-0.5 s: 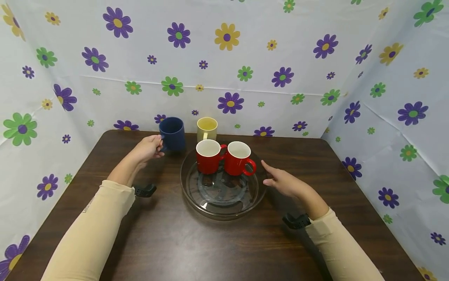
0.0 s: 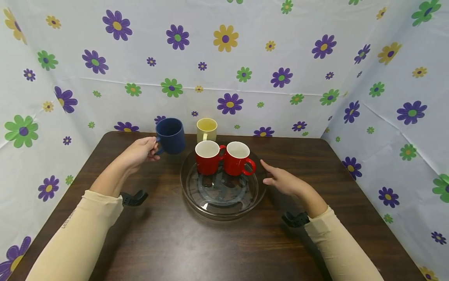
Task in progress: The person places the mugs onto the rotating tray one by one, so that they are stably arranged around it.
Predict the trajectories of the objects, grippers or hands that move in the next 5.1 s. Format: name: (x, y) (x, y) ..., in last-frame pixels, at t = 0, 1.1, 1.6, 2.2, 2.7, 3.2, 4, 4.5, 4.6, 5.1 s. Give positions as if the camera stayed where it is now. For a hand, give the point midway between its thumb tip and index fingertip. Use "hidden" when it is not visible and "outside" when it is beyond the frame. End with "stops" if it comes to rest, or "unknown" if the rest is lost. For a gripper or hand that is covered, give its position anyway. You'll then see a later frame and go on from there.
blue mug: (170, 135) (173, 146) (187, 155) (207, 167) (229, 178) (239, 182) (245, 180) (247, 180) stops
left hand: (154, 143) (151, 158) (164, 168) (184, 178) (210, 189) (225, 196) (237, 197) (240, 196) stops

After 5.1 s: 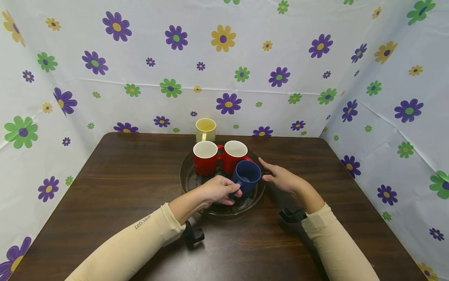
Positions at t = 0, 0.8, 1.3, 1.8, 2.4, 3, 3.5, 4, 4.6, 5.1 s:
red mug with white inside: (206, 158) (206, 158) (206, 158) (206, 158) (206, 158) (206, 158) (190, 163) (195, 164) (197, 163) (199, 163)
left hand: (240, 193) (229, 189) (189, 171) (179, 172) (181, 178) (190, 161) (194, 168) stops
right hand: (260, 168) (260, 168) (258, 163) (256, 159) (256, 163) stops

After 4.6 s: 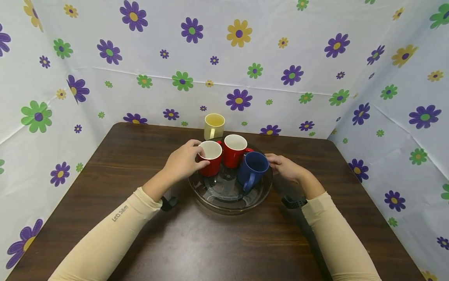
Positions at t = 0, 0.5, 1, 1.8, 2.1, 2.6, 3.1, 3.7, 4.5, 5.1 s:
left hand: (205, 163) (205, 163) (230, 174) (249, 175) (247, 177) (248, 174) (213, 139) (208, 135) (201, 138) (201, 139)
right hand: (264, 163) (264, 163) (263, 160) (263, 159) (263, 160) (263, 158) (263, 155) stops

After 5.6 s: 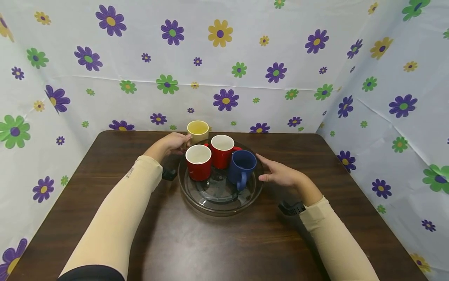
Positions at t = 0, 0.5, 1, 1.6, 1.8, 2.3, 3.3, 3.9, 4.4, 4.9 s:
yellow mug: (198, 132) (196, 133) (180, 127) (175, 123) (179, 127) (204, 155) (226, 182) stops
left hand: (189, 141) (184, 140) (165, 132) (151, 126) (153, 131) (178, 157) (205, 186) stops

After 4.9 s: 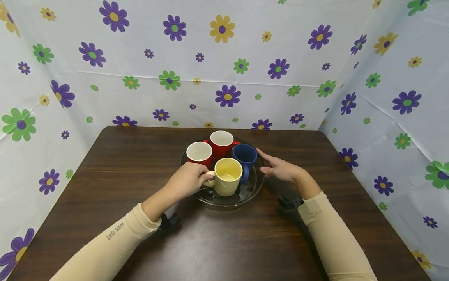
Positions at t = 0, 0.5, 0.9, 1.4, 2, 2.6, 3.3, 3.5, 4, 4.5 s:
left hand: (209, 181) (207, 179) (207, 178) (207, 177) (203, 173) (192, 162) (197, 164) (196, 161) (184, 157) (184, 161)

